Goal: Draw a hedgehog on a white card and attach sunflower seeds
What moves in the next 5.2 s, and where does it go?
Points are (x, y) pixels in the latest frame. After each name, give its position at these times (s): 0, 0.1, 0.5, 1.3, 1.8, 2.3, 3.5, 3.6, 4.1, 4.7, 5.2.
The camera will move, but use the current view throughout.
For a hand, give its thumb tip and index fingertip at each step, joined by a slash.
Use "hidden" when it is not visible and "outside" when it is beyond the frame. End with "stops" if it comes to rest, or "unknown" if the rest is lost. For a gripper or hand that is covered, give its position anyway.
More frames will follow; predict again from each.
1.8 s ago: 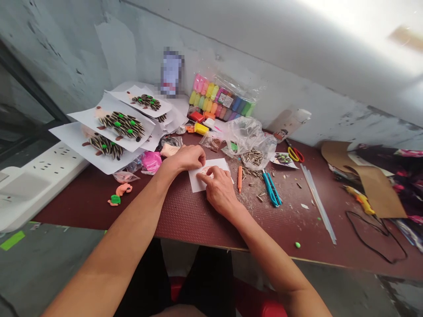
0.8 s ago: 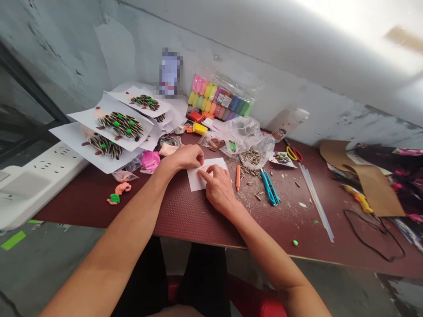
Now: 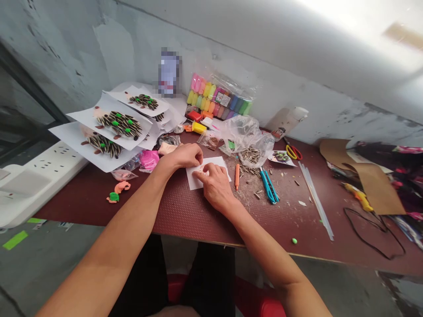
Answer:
left hand: (194, 163)/(199, 165) (194, 163)/(199, 165) (195, 164)/(199, 165) (195, 157)/(198, 156) (193, 160)/(195, 162) (197, 158)/(201, 159) stops
right hand: (203, 177)/(193, 174) (202, 177)/(193, 174) (206, 176)/(195, 172) (213, 172)/(204, 169) (213, 174)/(204, 170) (212, 167)/(203, 168) (207, 172)/(196, 172) stops

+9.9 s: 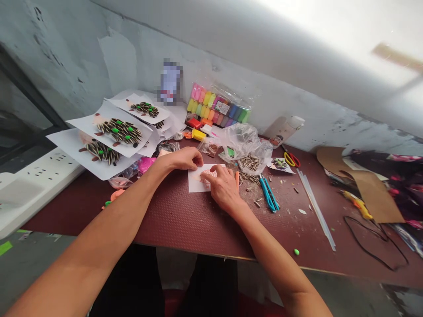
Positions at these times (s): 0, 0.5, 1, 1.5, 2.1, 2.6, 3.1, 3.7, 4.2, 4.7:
right hand: (210, 178)/(201, 176) (206, 178)/(196, 177) (207, 178)/(197, 177) (211, 177)/(200, 174) (209, 179)/(198, 176) (208, 178)/(198, 176) (205, 180)/(193, 177) (202, 181)/(190, 177) (200, 181)/(189, 176) (206, 181)/(196, 181)

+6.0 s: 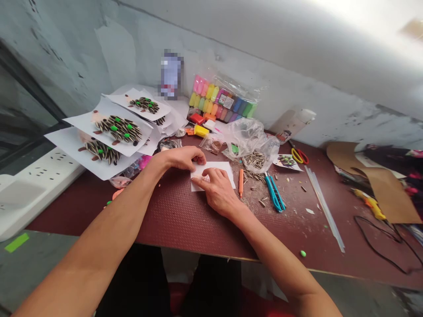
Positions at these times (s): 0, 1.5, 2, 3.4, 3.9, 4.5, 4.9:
left hand: (192, 169)/(204, 165) (191, 168)/(204, 165) (192, 168)/(204, 165) (192, 169)/(204, 166) (193, 167)/(203, 166) (192, 162)/(194, 163) (193, 161)/(195, 163)
right hand: (205, 184)/(191, 180) (207, 180)/(195, 175) (211, 179)/(199, 177) (205, 181)/(192, 177) (207, 179)/(192, 173) (226, 171)/(213, 166) (228, 173)/(214, 168)

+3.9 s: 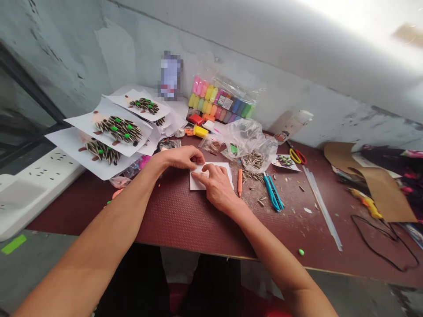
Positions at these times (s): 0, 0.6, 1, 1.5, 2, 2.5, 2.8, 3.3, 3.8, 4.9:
left hand: (192, 167)/(202, 166) (191, 162)/(194, 163) (192, 161)/(194, 163) (194, 161)/(200, 164) (196, 161)/(201, 161) (188, 177)/(198, 168) stops
right hand: (206, 179)/(191, 173) (224, 171)/(212, 166) (227, 173)/(213, 168) (219, 176)/(207, 173) (207, 177)/(205, 179) (214, 178)/(202, 175) (209, 176)/(197, 175) stops

